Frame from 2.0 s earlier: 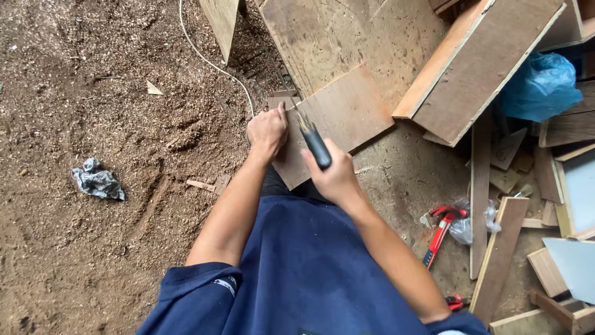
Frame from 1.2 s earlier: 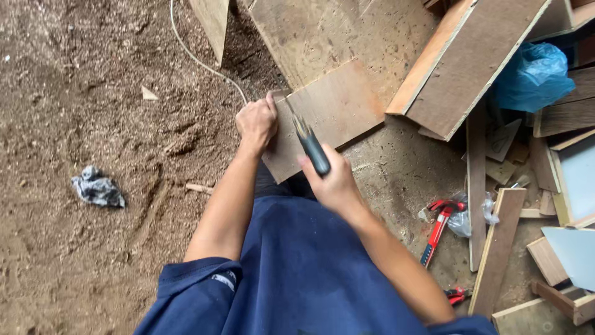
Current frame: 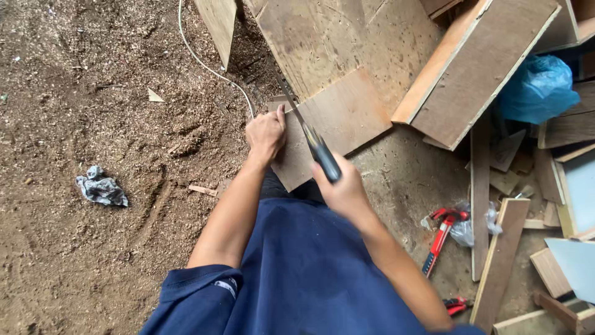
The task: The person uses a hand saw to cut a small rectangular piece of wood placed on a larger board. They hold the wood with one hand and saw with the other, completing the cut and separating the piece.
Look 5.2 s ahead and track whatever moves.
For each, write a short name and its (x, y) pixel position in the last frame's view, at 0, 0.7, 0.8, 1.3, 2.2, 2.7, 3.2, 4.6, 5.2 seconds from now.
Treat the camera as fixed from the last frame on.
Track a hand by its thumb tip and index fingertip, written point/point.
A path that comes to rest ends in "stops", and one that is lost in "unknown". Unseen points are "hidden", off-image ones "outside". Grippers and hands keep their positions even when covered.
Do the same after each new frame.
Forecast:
black-handled hand saw: (313, 140) (315, 156) (309, 139) (336, 169) (306, 137) (312, 134) (327, 162) (339, 189) (337, 182)
left hand: (281, 102)/(274, 127) (281, 103)/(274, 128) (281, 100)/(274, 125) (286, 103)/(276, 120) (286, 104)/(279, 122) (289, 104)/(279, 128) (288, 104)/(282, 121) (286, 109)/(277, 125) (287, 113)/(278, 129)
right hand: (309, 164)/(316, 162) (312, 181)/(320, 180) (304, 164)/(314, 167) (340, 206)/(350, 212) (312, 166)/(321, 140) (318, 167)/(327, 144) (342, 210)/(352, 182) (347, 246)/(361, 218) (343, 232)/(356, 205)

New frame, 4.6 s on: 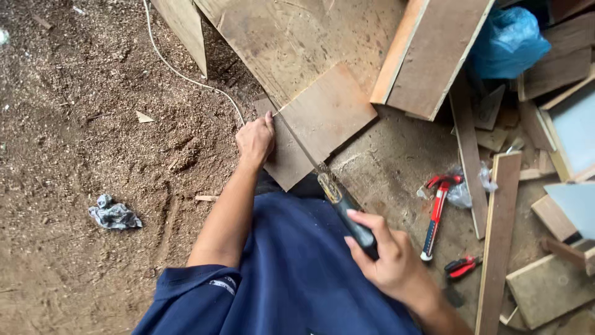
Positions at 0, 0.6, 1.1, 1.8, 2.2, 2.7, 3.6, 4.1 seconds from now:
black-handled hand saw: (326, 182) (324, 175) (300, 136) (298, 142) (315, 159) (327, 181) (305, 143) (309, 135)
small rectangular plywood piece: (315, 125) (316, 122) (316, 124) (314, 124) (314, 125) (316, 130) (322, 135) (321, 140)
left hand: (269, 109)/(265, 125) (271, 112)/(266, 128) (270, 110)/(266, 130) (269, 110)/(265, 130) (270, 111)/(265, 128) (273, 111)/(267, 130) (279, 120)/(273, 136) (281, 129)/(273, 143)
right hand: (345, 234)/(352, 207) (338, 221)/(345, 194) (308, 166)/(315, 142) (304, 172)/(309, 147) (324, 192)/(331, 164) (343, 225)/(352, 197) (316, 174)/(328, 148) (324, 161)/(336, 149)

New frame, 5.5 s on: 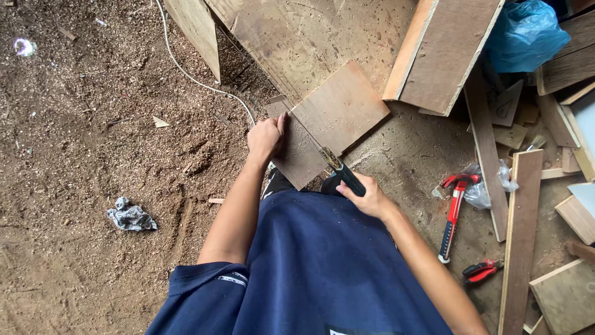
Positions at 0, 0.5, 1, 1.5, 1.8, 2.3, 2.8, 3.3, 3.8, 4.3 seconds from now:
black-handled hand saw: (331, 159) (323, 159) (315, 143) (334, 175) (311, 143) (334, 171) (341, 175) (303, 124) (304, 139) (340, 182)
right hand: (338, 189)/(344, 186) (327, 200)/(341, 189) (317, 171)/(329, 164) (342, 218)/(352, 202) (314, 171)/(325, 166) (342, 213)/(354, 201) (348, 221)/(359, 202) (302, 149)/(314, 143) (303, 161)/(314, 151) (351, 232)/(366, 217)

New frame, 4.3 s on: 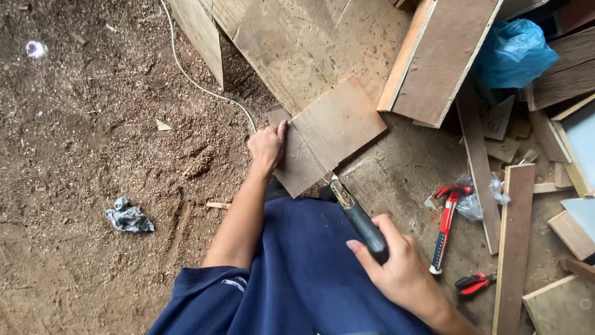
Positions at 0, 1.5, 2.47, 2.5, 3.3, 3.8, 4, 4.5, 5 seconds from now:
black-handled hand saw: (340, 193) (339, 198) (311, 145) (309, 143) (306, 144) (317, 155) (300, 136) (304, 144) (331, 180)
left hand: (285, 124)/(275, 139) (285, 126)/(276, 144) (286, 122)/(276, 140) (286, 122)/(276, 140) (284, 120)/(280, 134) (287, 120)/(280, 133) (289, 129)/(278, 135) (297, 150)/(282, 146) (298, 150)/(279, 149)
right hand: (350, 242)/(365, 228) (347, 242)/(363, 231) (315, 173)/(324, 167) (311, 168)/(321, 162) (308, 169)/(320, 160) (319, 179)/(329, 173) (302, 158)/(315, 153) (308, 169)/(315, 142) (343, 219)/(349, 189)

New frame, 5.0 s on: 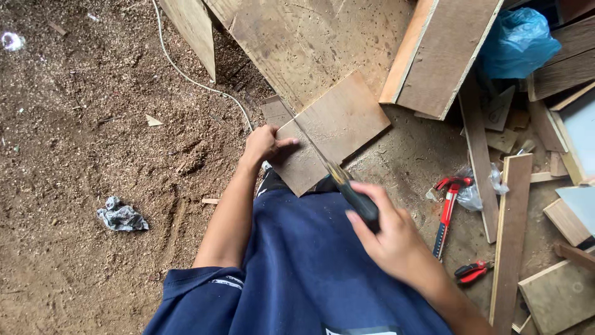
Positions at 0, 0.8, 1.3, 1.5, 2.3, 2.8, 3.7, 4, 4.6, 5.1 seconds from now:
black-handled hand saw: (337, 175) (316, 151) (351, 190) (321, 160) (297, 126) (335, 170) (298, 124) (326, 162) (316, 151) (302, 130)
right hand: (350, 215)/(356, 184) (322, 180)/(328, 155) (366, 240)/(374, 206) (327, 192)/(333, 165) (299, 150)/(305, 128) (342, 200)/(349, 172) (300, 144)/(308, 122) (340, 199)/(345, 171) (323, 179)/(329, 152) (303, 150)/(308, 127)

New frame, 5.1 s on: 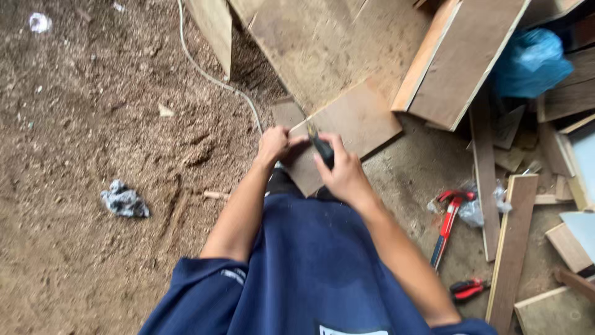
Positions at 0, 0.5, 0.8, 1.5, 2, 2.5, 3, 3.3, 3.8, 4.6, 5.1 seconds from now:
black-handled hand saw: (313, 135) (345, 179) (316, 134) (313, 135) (333, 162) (352, 193) (327, 159) (349, 187) (355, 194) (357, 193) (338, 166)
right hand: (313, 154)/(319, 132) (353, 214)/(362, 186) (322, 160)/(329, 139) (317, 160)/(325, 139) (337, 190)/(347, 165) (363, 237)/(373, 208) (329, 185)/(338, 161) (353, 220)/(364, 193) (367, 238)/(376, 206) (368, 235)/(379, 206) (347, 202)/(353, 178)

